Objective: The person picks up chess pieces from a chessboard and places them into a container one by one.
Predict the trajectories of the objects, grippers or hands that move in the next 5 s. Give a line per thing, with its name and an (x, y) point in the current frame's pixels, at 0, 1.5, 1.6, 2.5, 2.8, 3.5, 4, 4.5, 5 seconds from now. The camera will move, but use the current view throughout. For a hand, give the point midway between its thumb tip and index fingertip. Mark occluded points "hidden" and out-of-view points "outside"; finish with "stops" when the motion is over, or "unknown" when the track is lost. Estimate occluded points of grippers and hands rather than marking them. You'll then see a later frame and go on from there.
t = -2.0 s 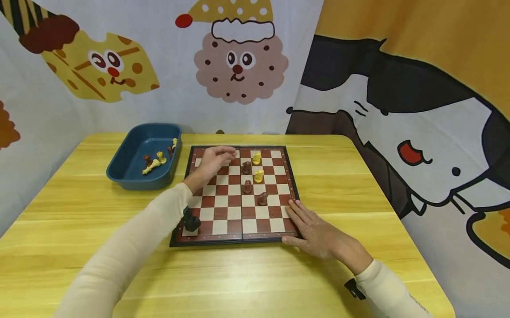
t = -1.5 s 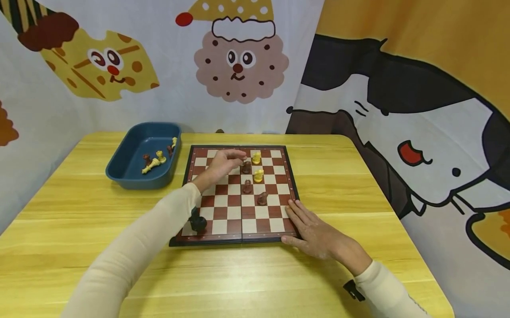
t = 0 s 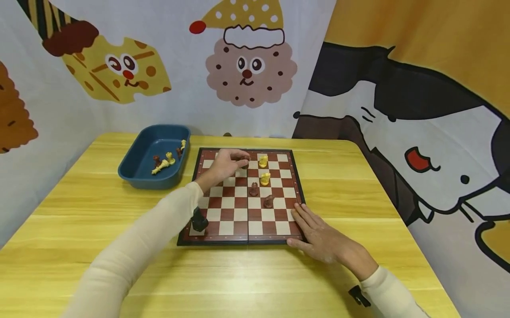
dark brown chess piece: (245, 163) (177, 149) (178, 150) hidden hidden (179, 151) stops
left hand: (251, 159) (177, 145) (177, 145) (185, 141) (196, 142) (234, 162) (254, 183) (260, 186) (260, 187)

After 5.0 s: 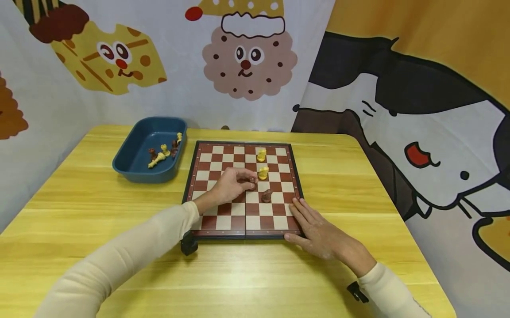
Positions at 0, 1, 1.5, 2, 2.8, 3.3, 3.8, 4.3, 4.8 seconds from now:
dark brown chess piece: (253, 183) (253, 176) (242, 173) (227, 169) (201, 160) (177, 150) hidden hidden hidden
left hand: (258, 182) (257, 174) (246, 170) (231, 166) (204, 155) (179, 144) (161, 132) (174, 134) (193, 143)

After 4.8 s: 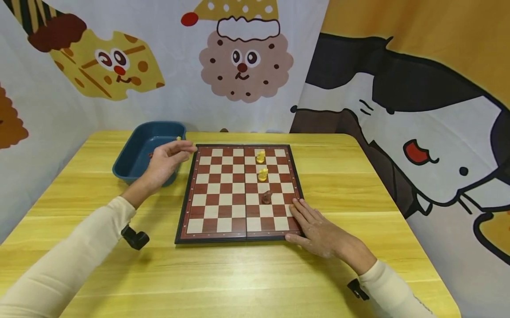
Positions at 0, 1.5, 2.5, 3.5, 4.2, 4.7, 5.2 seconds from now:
dark brown chess knight: (266, 198) (266, 198) (266, 196) (268, 196) (247, 173) (216, 154) (194, 148)
left hand: (191, 147) (260, 188) (274, 196) (274, 195) (251, 173) (221, 149) (196, 143)

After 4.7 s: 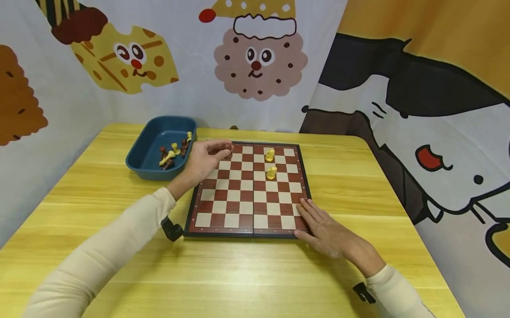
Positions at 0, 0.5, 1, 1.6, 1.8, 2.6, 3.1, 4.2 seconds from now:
dark brown chess knight: (228, 151) (206, 143) (187, 140) (174, 141) (174, 141) hidden hidden (177, 161)
left hand: (233, 146) (208, 139) (190, 133) (176, 136) (175, 134) (180, 133) (202, 139) (256, 160)

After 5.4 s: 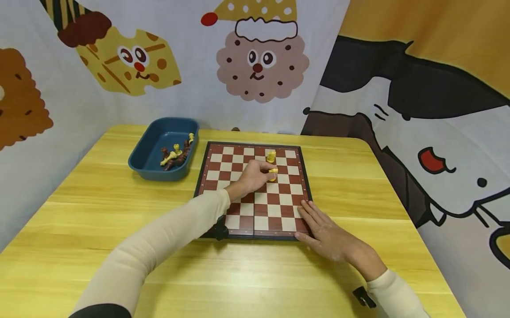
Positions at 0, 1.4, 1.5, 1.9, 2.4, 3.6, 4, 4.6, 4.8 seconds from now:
cream yellow chess knight: (273, 175) (265, 167) (262, 166) (249, 165) (231, 159) (181, 147) (165, 150) (176, 165) (176, 165)
left hand: (279, 172) (271, 164) (268, 162) (256, 161) (237, 155) (184, 140) (171, 145) (160, 134) (166, 134)

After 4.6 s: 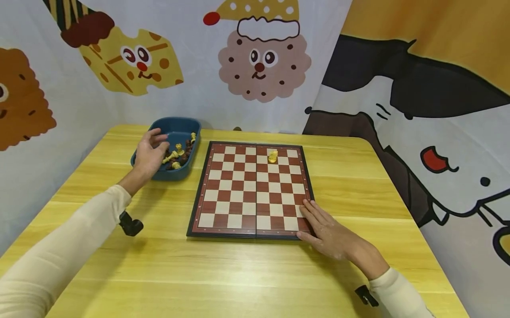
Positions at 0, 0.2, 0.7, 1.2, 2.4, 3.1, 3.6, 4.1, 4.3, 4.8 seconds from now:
cream yellow chess knight: (273, 156) (273, 156) (273, 156) (273, 156) (273, 156) (273, 156) (273, 156) (273, 150) (268, 149) (252, 139)
left hand: (163, 133) (169, 133) (186, 126) (218, 127) (276, 151) (278, 154) (279, 154) (276, 147) (273, 146) (257, 136)

